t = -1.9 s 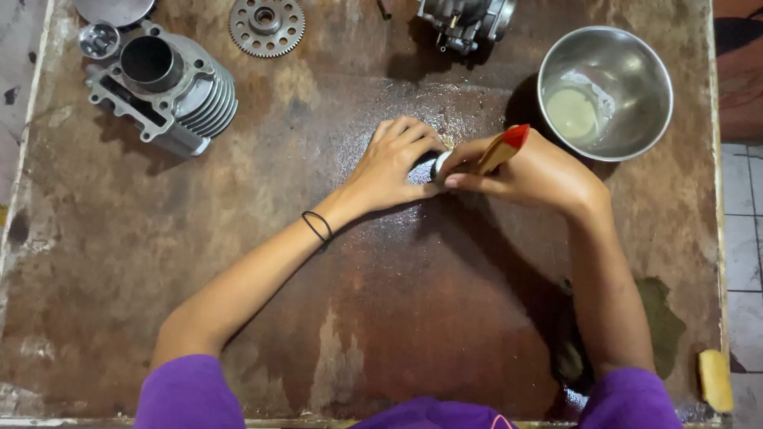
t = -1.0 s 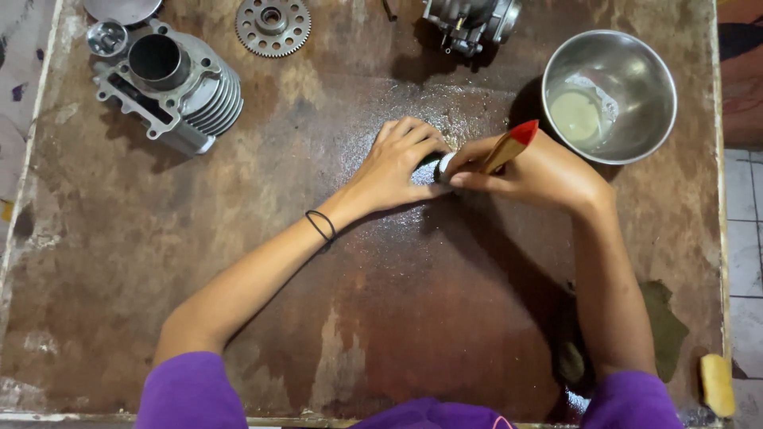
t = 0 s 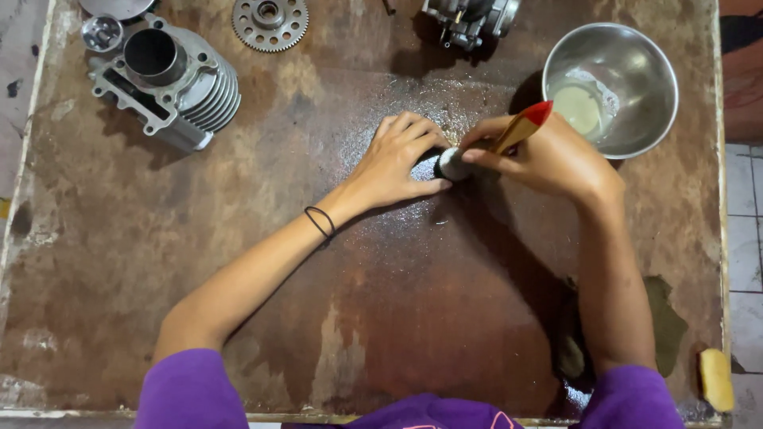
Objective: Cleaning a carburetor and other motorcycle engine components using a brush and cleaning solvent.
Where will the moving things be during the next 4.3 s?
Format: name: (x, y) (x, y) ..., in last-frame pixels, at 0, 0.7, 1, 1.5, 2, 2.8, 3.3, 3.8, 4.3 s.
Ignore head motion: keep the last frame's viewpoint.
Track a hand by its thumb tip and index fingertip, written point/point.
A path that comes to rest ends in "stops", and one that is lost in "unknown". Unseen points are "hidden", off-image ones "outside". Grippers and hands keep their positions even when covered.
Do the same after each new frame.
wooden paintbrush with red tip: (504, 141) (502, 141) (505, 140) (501, 146) (502, 138) (514, 141) (652, 74) (677, 65) (685, 76)
left hand: (444, 187)/(445, 147) (444, 185)/(443, 146) (444, 187)/(445, 145) (441, 188)/(444, 145) (443, 184)/(443, 144) (444, 183)/(447, 144) (451, 186)/(453, 139) (449, 182)/(449, 141) (449, 161)/(451, 144)
right hand: (468, 158)/(467, 144) (469, 153)/(469, 142) (470, 153)/(471, 138) (463, 171)/(460, 156) (463, 151)/(464, 139) (472, 170)/(470, 153) (615, 78)/(629, 68) (630, 64)/(639, 57) (642, 70)/(646, 64)

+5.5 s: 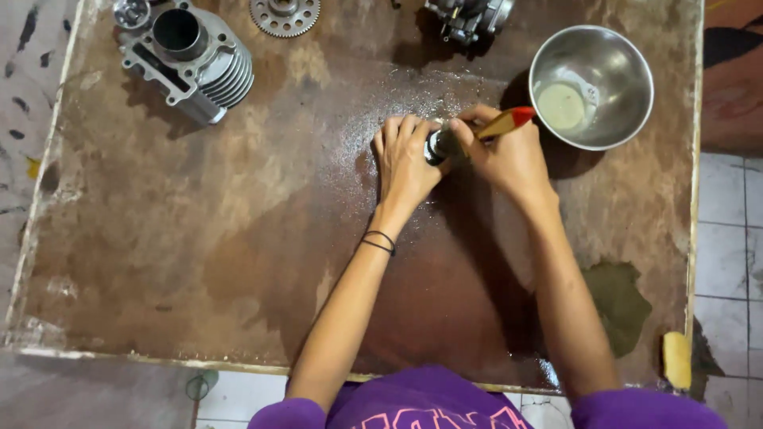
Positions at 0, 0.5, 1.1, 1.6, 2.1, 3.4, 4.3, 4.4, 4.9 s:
wooden paintbrush with red tip: (483, 131) (490, 130) (483, 124) (497, 133) (496, 127) (550, 120) (688, 79) (675, 79) (616, 77)
small steel gear: (436, 148) (438, 159) (437, 158) (440, 151) (437, 149) (423, 124) (305, 74) stops
metal carburetor with intake elbow: (470, 12) (470, 12) (470, 12) (470, 12) (470, 12) (470, 12) (470, 12) (490, 1) outside
left hand: (454, 157)/(437, 130) (444, 173)/(443, 140) (450, 176)/(440, 142) (448, 174)/(441, 137) (444, 178)/(444, 136) (426, 145)/(414, 111) (461, 9)/outside outside (487, 18)/outside
right hand: (454, 125)/(463, 118) (469, 114)/(477, 122) (457, 116)/(465, 116) (464, 131)/(468, 127) (459, 129)/(483, 114) (519, 96)/(519, 97) (706, 77)/(694, 43) (687, 68)/(650, 65) (604, 68)/(604, 68)

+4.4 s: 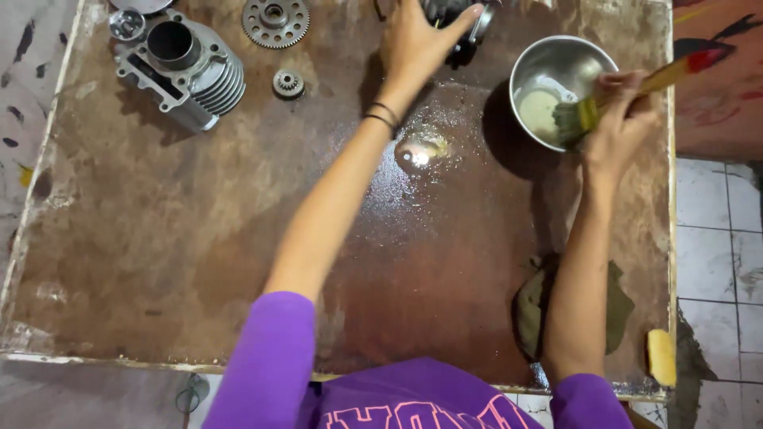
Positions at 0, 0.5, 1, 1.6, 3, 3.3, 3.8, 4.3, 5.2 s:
wooden paintbrush with red tip: (638, 91) (585, 90) (621, 76) (496, 130) (493, 172) (495, 173) (474, 193) (490, 180) (484, 177)
metal carburetor with intake elbow: (459, 21) (468, 18) (449, 105) (440, 189) (430, 192) (428, 190) (430, 188) stops
left hand: (476, 11)/outside (463, 38)/(432, 21) (448, 153)/(420, 131) (422, 246)/(421, 214) (445, 103)/(486, 104) (447, 143)/(470, 157) (446, 147)/(460, 171) (450, 155)/(459, 159) (452, 148)/(462, 154)
right hand: (647, 80)/(616, 79) (572, 82)/(574, 82) (604, 63)/(593, 52) (479, 135)/(465, 128) (453, 189)/(455, 174) (453, 186)/(456, 178) (435, 195)/(443, 188) (449, 189)/(450, 183) (450, 179)/(440, 173)

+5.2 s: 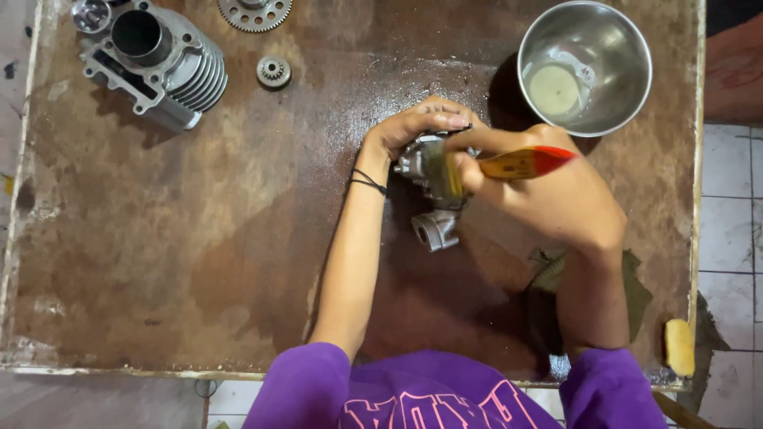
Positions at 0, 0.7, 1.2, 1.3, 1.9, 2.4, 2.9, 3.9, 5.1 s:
wooden paintbrush with red tip: (498, 167) (501, 166) (508, 157) (500, 160) (497, 169) (505, 150) (480, 175) (505, 126) (518, 113)
left hand: (456, 123)/(468, 127) (453, 132)/(469, 140) (455, 139)/(485, 136) (454, 135)/(486, 133) (455, 137)/(489, 132) (451, 134)/(487, 129) (455, 136)/(490, 129) (458, 135)/(481, 131) (453, 135)/(489, 98)
right hand: (457, 172)/(445, 162) (454, 182)/(457, 169) (456, 169)/(462, 162) (449, 168)/(462, 166) (451, 175)/(458, 170) (450, 166)/(457, 161) (433, 191)/(440, 181) (460, 123)/(471, 139) (475, 107)/(500, 136)

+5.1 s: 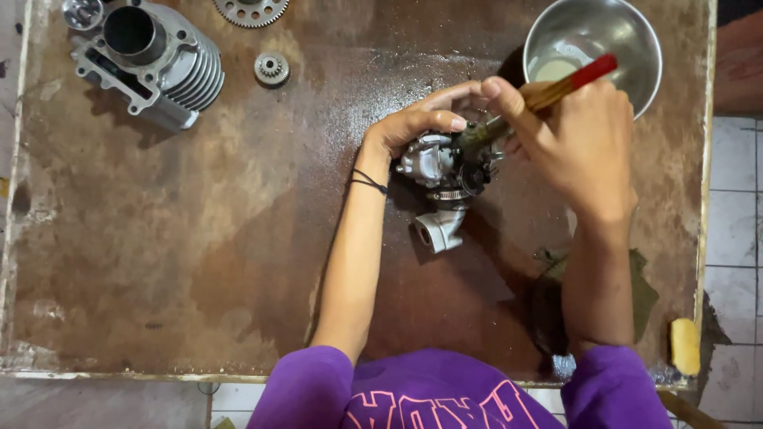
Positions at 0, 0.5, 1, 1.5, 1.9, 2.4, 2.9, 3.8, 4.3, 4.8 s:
wooden paintbrush with red tip: (531, 105) (524, 119) (523, 126) (543, 97) (554, 93) (578, 119) (576, 112) (571, 118) (553, 114) (571, 125)
left hand: (460, 127)/(498, 87) (456, 127)/(506, 97) (458, 126)/(502, 93) (460, 127)/(495, 93) (460, 132)/(505, 100) (459, 131)/(504, 100) stops
right hand: (486, 98)/(510, 129) (478, 108)/(501, 125) (483, 110)/(511, 127) (495, 88)/(503, 113) (506, 80)/(511, 109) (536, 128)/(513, 113) (528, 112)/(518, 103) (526, 112)/(516, 105) (509, 107)/(504, 95) (524, 124)/(510, 113)

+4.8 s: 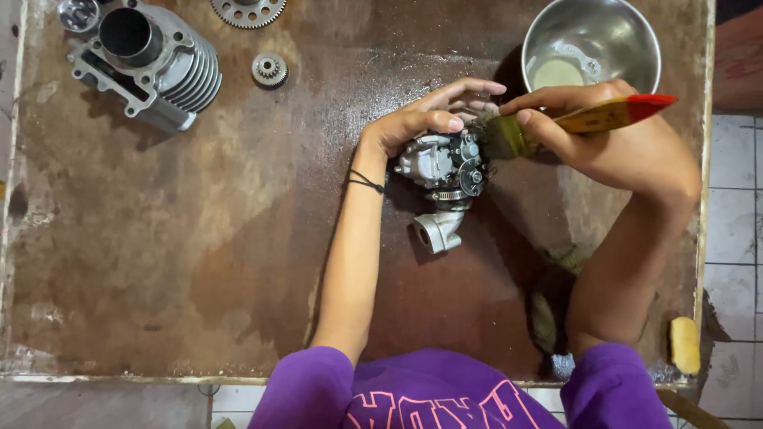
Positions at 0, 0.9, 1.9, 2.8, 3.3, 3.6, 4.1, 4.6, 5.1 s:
wooden paintbrush with red tip: (572, 122) (542, 175) (498, 186) (493, 200) (485, 206) (491, 202) (519, 164) (510, 177) (514, 170)
right hand: (525, 121)/(510, 110) (496, 182)/(472, 158) (457, 198)/(449, 169) (439, 203)/(441, 181) (443, 214)/(453, 189) (451, 209)/(461, 186) (466, 185)/(452, 179) (465, 180)/(457, 166) (469, 163)/(466, 163)

